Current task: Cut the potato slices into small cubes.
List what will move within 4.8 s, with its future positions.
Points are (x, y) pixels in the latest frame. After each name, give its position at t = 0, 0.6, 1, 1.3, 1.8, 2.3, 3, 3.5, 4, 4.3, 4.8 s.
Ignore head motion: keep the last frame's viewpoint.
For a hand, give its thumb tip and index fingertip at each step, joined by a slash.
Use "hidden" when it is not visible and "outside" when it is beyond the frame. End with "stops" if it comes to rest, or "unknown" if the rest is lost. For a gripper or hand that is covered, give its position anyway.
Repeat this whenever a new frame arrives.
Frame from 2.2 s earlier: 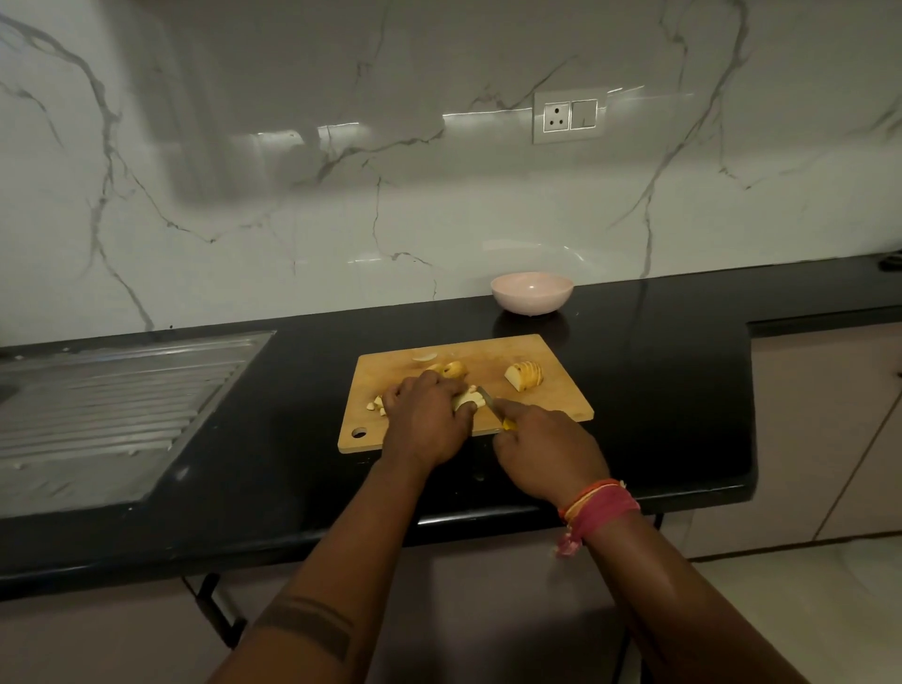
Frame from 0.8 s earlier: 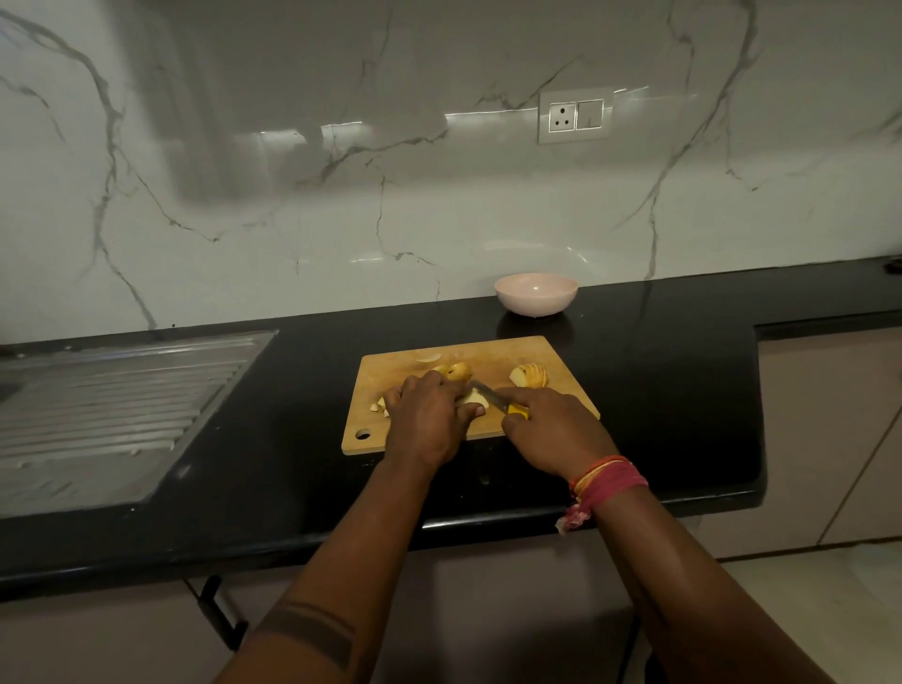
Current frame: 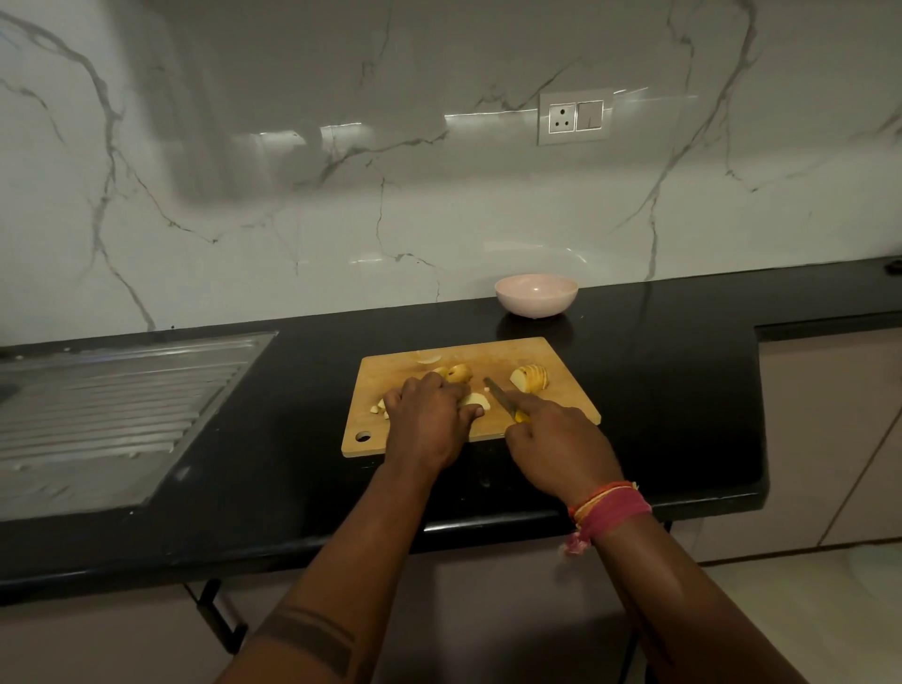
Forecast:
yellow-handled knife: (507, 403) (500, 408) (497, 406) (481, 401) (495, 420) (478, 404) (492, 421) (470, 403) (483, 418) (467, 405) (489, 423)
right hand: (515, 418)/(500, 381) (503, 425)/(495, 388) (502, 423)/(491, 383) (488, 422)/(478, 388) (506, 449)/(495, 400) (484, 427)/(477, 384) (498, 445)/(489, 393) (474, 428)/(467, 390) (488, 440)/(479, 393) (469, 428)/(463, 394) (493, 448)/(481, 396)

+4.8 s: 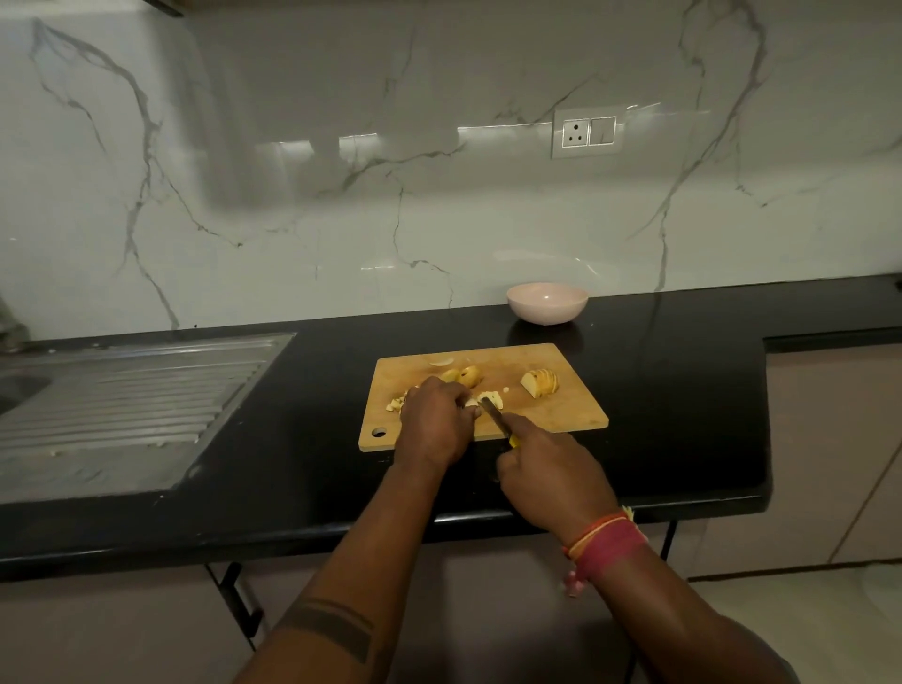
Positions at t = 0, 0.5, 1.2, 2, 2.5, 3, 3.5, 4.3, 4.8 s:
yellow-handled knife: (500, 422) (472, 402) (526, 398) (457, 405) (478, 396) (499, 378) (505, 375) (519, 392) (516, 405)
stack of potato slices: (485, 402) (485, 400) (483, 401) (449, 403) hidden hidden hidden hidden hidden
stack of potato slices: (469, 377) (469, 377) (469, 377) (469, 377) (469, 377) (472, 374) (479, 385) (492, 404) (501, 406)
left hand: (478, 407)/(472, 394) (463, 403)/(468, 396) (465, 390)/(455, 381) (439, 402)/(437, 381) (458, 393)/(453, 386) (460, 365)/(460, 349) (473, 381)/(479, 352) (486, 406)/(503, 393) (502, 407)/(497, 388)
right hand: (504, 445)/(494, 395) (478, 431)/(470, 398) (524, 421)/(520, 374) (453, 421)/(450, 400) (484, 412)/(476, 374) (502, 386)/(500, 358) (507, 380)/(508, 355) (523, 408)/(521, 369) (515, 422)/(519, 370)

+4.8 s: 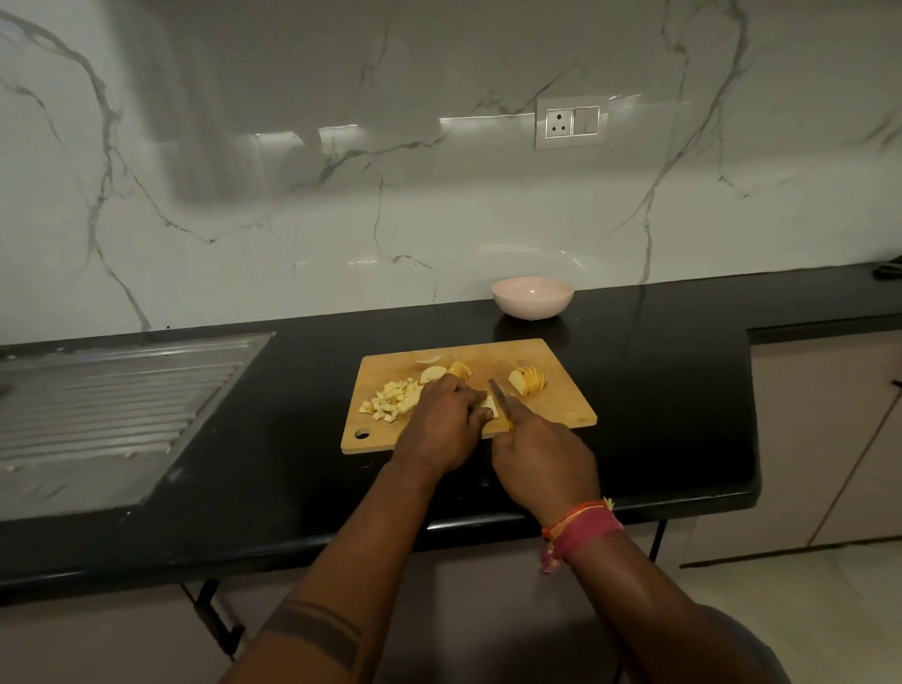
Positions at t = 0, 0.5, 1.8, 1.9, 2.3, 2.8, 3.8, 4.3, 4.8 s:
yellow-handled knife: (503, 405) (492, 401) (500, 415) (489, 404) (481, 401) (497, 427) (494, 425) (525, 405) (520, 399)
left hand: (488, 406)/(483, 387) (486, 402)/(484, 385) (482, 401)/(482, 409) (480, 401)/(482, 401) (475, 399)/(482, 398) (476, 400)/(476, 399) (472, 397)/(472, 397) (516, 410)/(480, 380) (478, 402)/(484, 373)
right hand: (503, 423)/(506, 369) (491, 427)/(498, 382) (499, 441)/(501, 390) (489, 433)/(491, 386) (480, 428)/(482, 392) (500, 457)/(501, 407) (497, 448)/(488, 404) (526, 419)/(519, 376) (526, 413)/(519, 377)

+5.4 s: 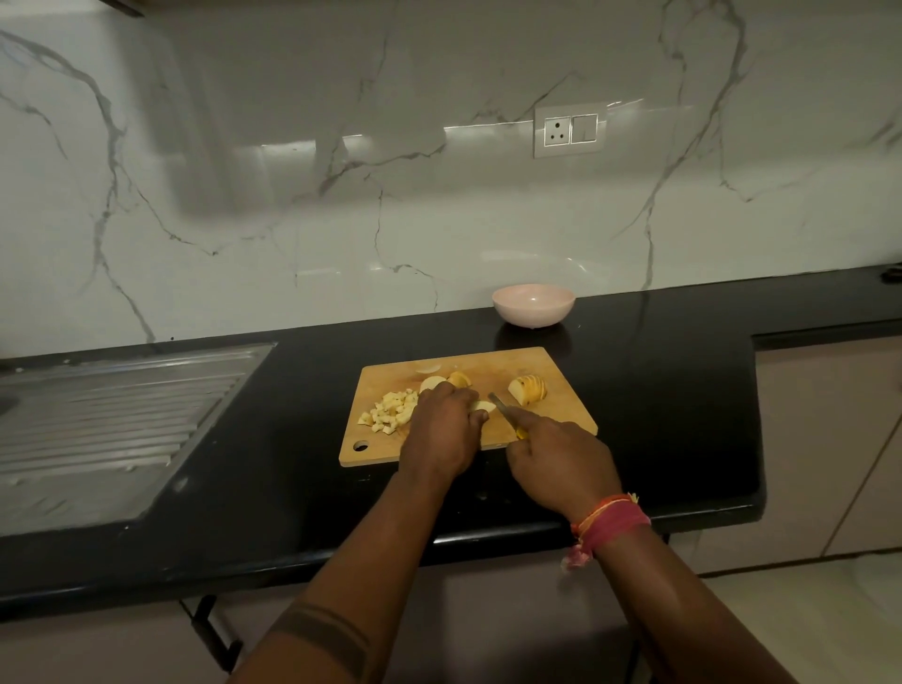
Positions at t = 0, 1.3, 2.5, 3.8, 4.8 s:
yellow-handled knife: (509, 416) (497, 424) (488, 418) (470, 415) (448, 412)
stack of potato slices: (483, 408) (483, 408) (477, 409) (481, 409) (437, 408)
left hand: (484, 406)/(476, 393) (479, 401)/(479, 394) (468, 405)/(467, 392) (464, 403)/(461, 395) (426, 389)/(424, 379)
right hand: (514, 431)/(499, 389) (505, 455)/(500, 401) (491, 444)/(485, 393) (472, 444)/(470, 404) (451, 438)/(445, 390)

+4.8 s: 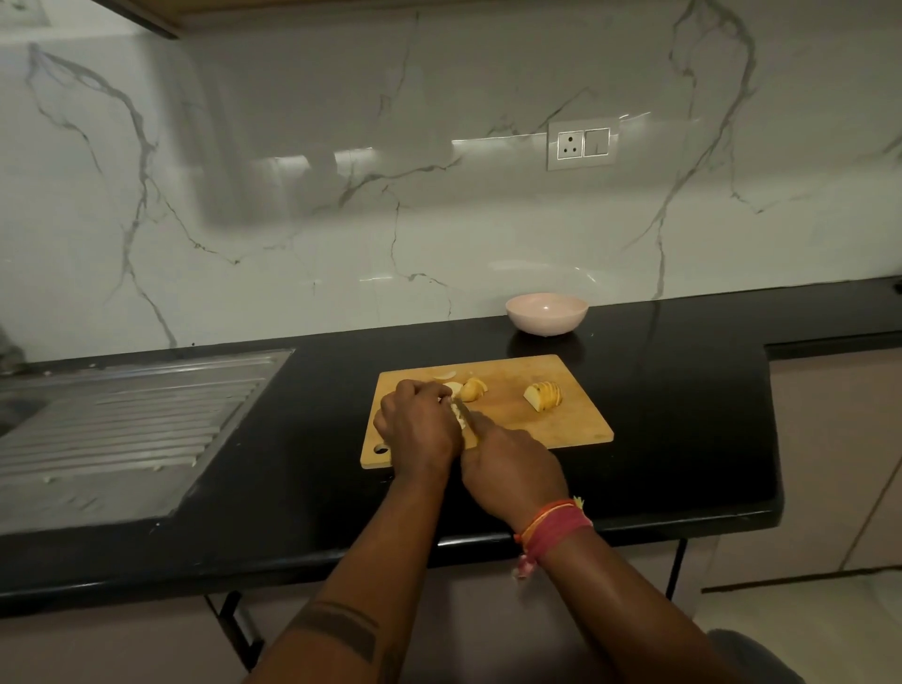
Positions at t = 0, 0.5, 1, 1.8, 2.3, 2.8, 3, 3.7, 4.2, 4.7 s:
yellow-handled knife: (468, 416) (517, 399) (528, 395) (514, 419) (503, 414) (504, 414) (515, 429) (514, 424) (502, 416) (511, 432)
stack of potato slices: (475, 388) (486, 381) (496, 375) (498, 414) stops
left hand: (445, 393)/(443, 384) (479, 391)/(474, 373) (491, 377)/(500, 368) (504, 416)/(496, 416) (501, 416)/(503, 412) (500, 413)/(503, 417) (500, 413)/(500, 414) (494, 416)/(504, 401) (492, 414)/(496, 410) (491, 411)/(492, 411)
right hand: (471, 441)/(465, 395) (517, 410)/(515, 374) (527, 407)/(527, 372) (520, 433)/(514, 395) (505, 438)/(508, 396) (507, 444)/(507, 408) (519, 460)/(518, 415) (519, 457)/(517, 414) (506, 441)/(503, 398) (516, 459)/(511, 414)

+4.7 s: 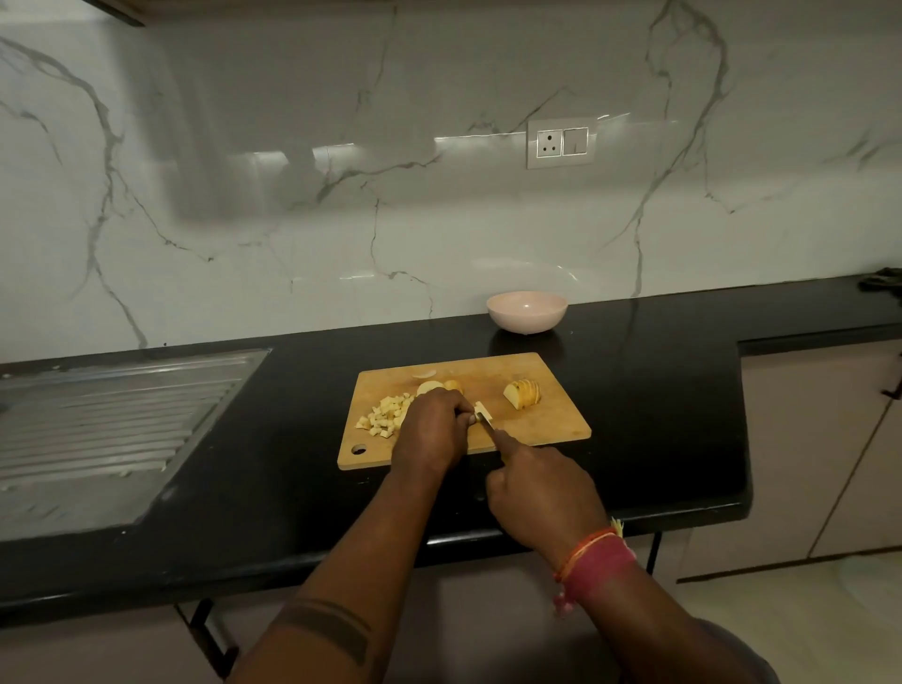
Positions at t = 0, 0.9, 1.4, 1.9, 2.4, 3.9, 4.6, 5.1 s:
yellow-handled knife: (489, 430) (472, 413) (499, 436) (510, 413) (507, 413) (499, 413) (491, 423) (481, 416)
left hand: (471, 409)/(472, 409) (465, 409)/(468, 410) (468, 415)/(471, 410) (486, 414)/(473, 390) (491, 411)/(476, 389) (473, 408)/(472, 401) (472, 404)/(474, 403) (469, 406)/(469, 397)
right hand: (494, 458)/(490, 412) (477, 439)/(473, 402) (508, 454)/(487, 413) (515, 424)/(507, 394) (511, 423)/(501, 395) (509, 428)/(495, 392) (499, 448)/(494, 404) (484, 433)/(477, 393)

